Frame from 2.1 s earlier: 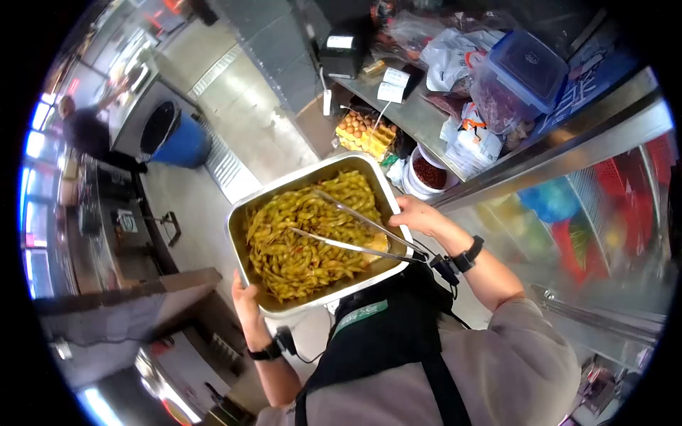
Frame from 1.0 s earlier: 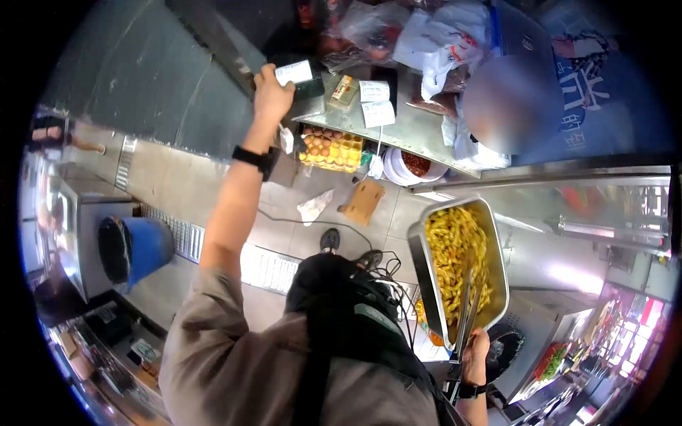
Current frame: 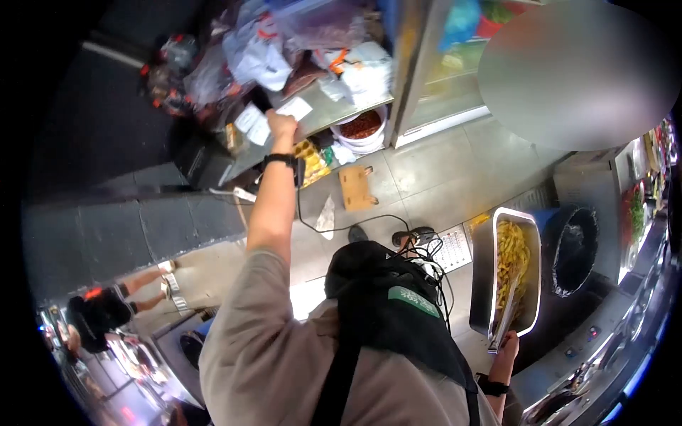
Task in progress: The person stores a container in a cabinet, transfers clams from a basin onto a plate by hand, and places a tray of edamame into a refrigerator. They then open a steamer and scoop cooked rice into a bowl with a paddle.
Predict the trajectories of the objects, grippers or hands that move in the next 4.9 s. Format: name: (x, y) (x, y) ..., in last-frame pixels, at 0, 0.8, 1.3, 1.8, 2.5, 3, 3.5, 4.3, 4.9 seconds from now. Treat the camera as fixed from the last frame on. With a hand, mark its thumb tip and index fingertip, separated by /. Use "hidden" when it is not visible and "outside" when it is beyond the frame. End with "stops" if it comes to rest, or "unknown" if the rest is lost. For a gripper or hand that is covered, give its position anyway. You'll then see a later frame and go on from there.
metal tray of edamame with tongs: (508, 275) (512, 269) (513, 271) (515, 284) (510, 295) (510, 278) (490, 271) (485, 283) (485, 283)
left hand: (286, 117)/(269, 108) (499, 226)/(488, 208) (496, 226)/(505, 221) (490, 223)/(497, 201) (501, 223)/(512, 218) (506, 213)/(515, 214) (492, 222)/(500, 218) (356, 349)/(363, 348) (335, 406)/(338, 406)
right hand: (508, 334)/(508, 339) (517, 321)/(516, 319) (504, 324)/(508, 318) (502, 316)/(503, 312) (489, 315)/(493, 312) (488, 307)/(489, 305) (437, 325)/(440, 321) (327, 382)/(330, 381) outside

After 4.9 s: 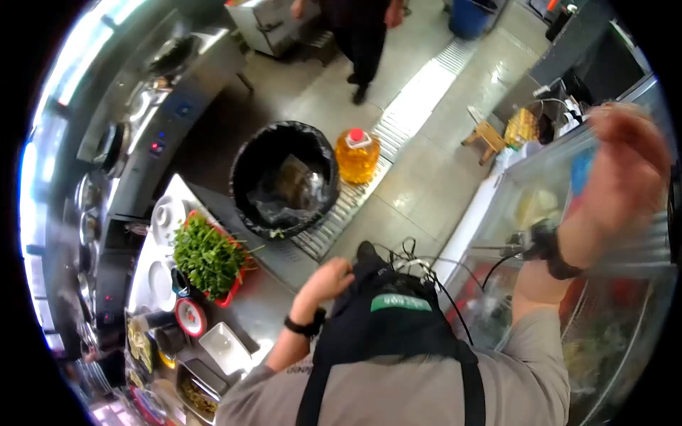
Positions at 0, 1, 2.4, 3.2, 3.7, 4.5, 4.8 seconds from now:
blue-and-white patterned bowl: hidden outside outside outside outside (285, 26) (278, 26)
white rice paddle: hidden hidden outside outside outside (291, 17) (286, 18)
metal steamer cabinet door: (290, 23) (290, 23) (290, 23) (290, 23) (290, 23) (287, 4) outside
left hand: (352, 278)/(348, 271) (395, 49)/(393, 53) outside outside outside (286, 18)/(283, 27) (280, 19)/(278, 27)
right hand: (637, 166)/(626, 120) outside outside outside outside (281, 15)/(278, 17) (276, 16)/(276, 17)

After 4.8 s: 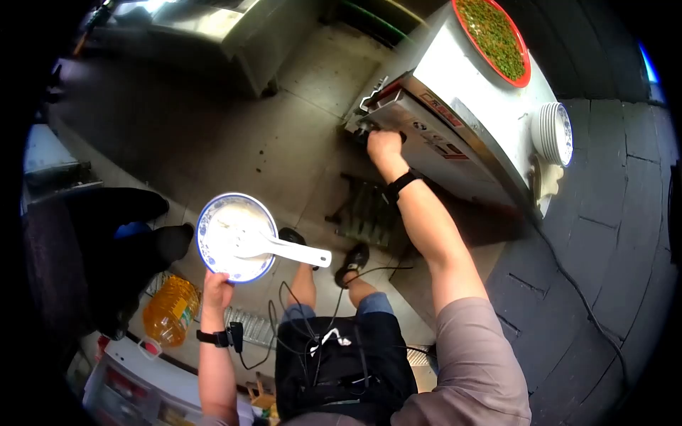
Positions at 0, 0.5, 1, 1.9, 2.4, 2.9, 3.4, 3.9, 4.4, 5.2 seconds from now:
blue-and-white patterned bowl: (237, 237) (251, 248) (275, 234) (257, 226) (282, 212) (302, 185) (317, 156) (329, 157) (337, 157) (331, 172)
white rice paddle: (277, 247) (288, 258) (304, 258) (276, 242) (291, 218) (422, 155) (409, 128) (373, 118) (386, 138) (425, 147)
metal steamer cabinet door: (448, 154) (433, 256) (424, 304) stops
left hand: (225, 275)/(223, 247) (237, 286)/(235, 257) (248, 265)/(247, 228) (224, 250)/(225, 214) (251, 239)/(246, 208) (278, 209)/(271, 184) (296, 174)/(289, 156) (308, 174)/(300, 156) (320, 173)/(312, 155) (304, 195)/(305, 168)
right hand: (374, 140)/(376, 138) (355, 294)/(353, 277) (350, 291)/(359, 269) (295, 266)/(309, 251) (305, 250)/(307, 248) (426, 184)/(427, 183) (415, 152)/(416, 147) (382, 131)/(381, 139) (390, 164)/(387, 166) (428, 168)/(426, 170)

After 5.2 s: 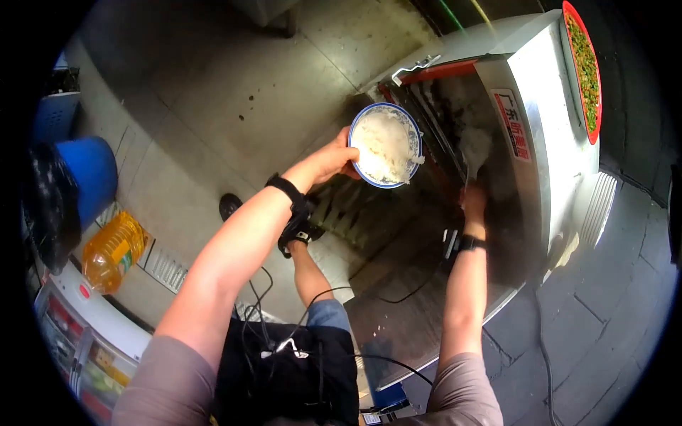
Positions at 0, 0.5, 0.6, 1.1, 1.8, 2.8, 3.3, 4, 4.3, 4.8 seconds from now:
blue-and-white patterned bowl: (385, 145) (384, 137) (384, 136) (388, 136) (399, 151) (395, 133) (396, 133) (412, 189) (426, 220) (438, 206)
white rice paddle: (473, 158) (451, 110) (451, 109) (467, 124) (447, 158) (461, 133) (460, 127) (461, 197) (493, 246) (455, 253)
left hand: (359, 159)/(363, 128) (362, 152)/(363, 125) (362, 150)/(363, 123) (366, 149)/(367, 122) (372, 158)/(382, 132) (370, 143)/(373, 117) (372, 143)/(375, 117) (378, 189)/(392, 153) (382, 228)/(403, 168) (410, 220)/(418, 172)
right hand: (469, 178)/(464, 179) (453, 125)/(451, 126) (453, 121)/(446, 125) (461, 152)/(454, 154) (447, 198)/(449, 185) (468, 161)/(469, 153) (462, 152)/(459, 160) (458, 250)/(465, 231) (479, 306)/(484, 283) (452, 287)/(444, 284)

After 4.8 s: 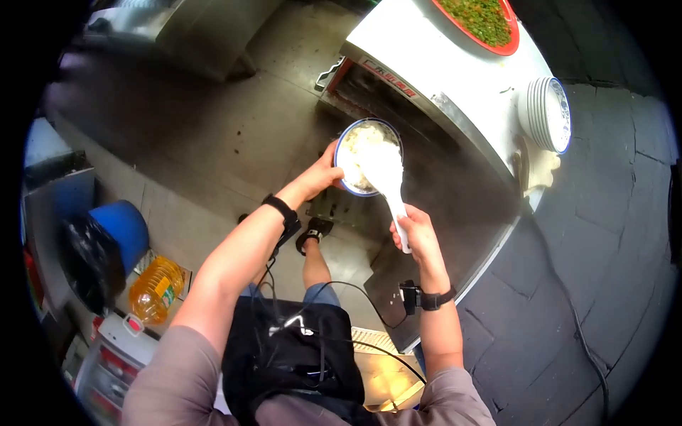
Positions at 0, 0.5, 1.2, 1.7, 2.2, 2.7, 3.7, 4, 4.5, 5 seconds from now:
blue-and-white patterned bowl: (368, 157) (371, 136) (312, 187) (215, 215) (150, 243) (132, 240) (116, 179) (71, 210) hidden hidden
white rice paddle: (389, 186) (405, 135) (435, 196) (557, 128) (557, 128) (557, 128) hidden hidden hidden hidden
metal steamer cabinet door: (448, 261) (448, 261) (448, 261) (448, 261) (430, 266) (401, 170) (382, 119) (399, 147) hidden hidden
left hand: (345, 172)/(346, 138) (355, 149)/(352, 127) (277, 205)/(284, 174) (186, 245)/(191, 206) (136, 277)/(139, 249) (124, 277)/(127, 250) (101, 217)/(109, 196) (66, 252)/(72, 227) unknown
right hand: (399, 216)/(392, 215) (408, 163)/(402, 162) (451, 242)/(441, 230) (542, 215)/(527, 203) (432, 310)/(422, 302) (318, 171)/(346, 165) (324, 111)/(334, 104) (337, 150)/(345, 151) unknown

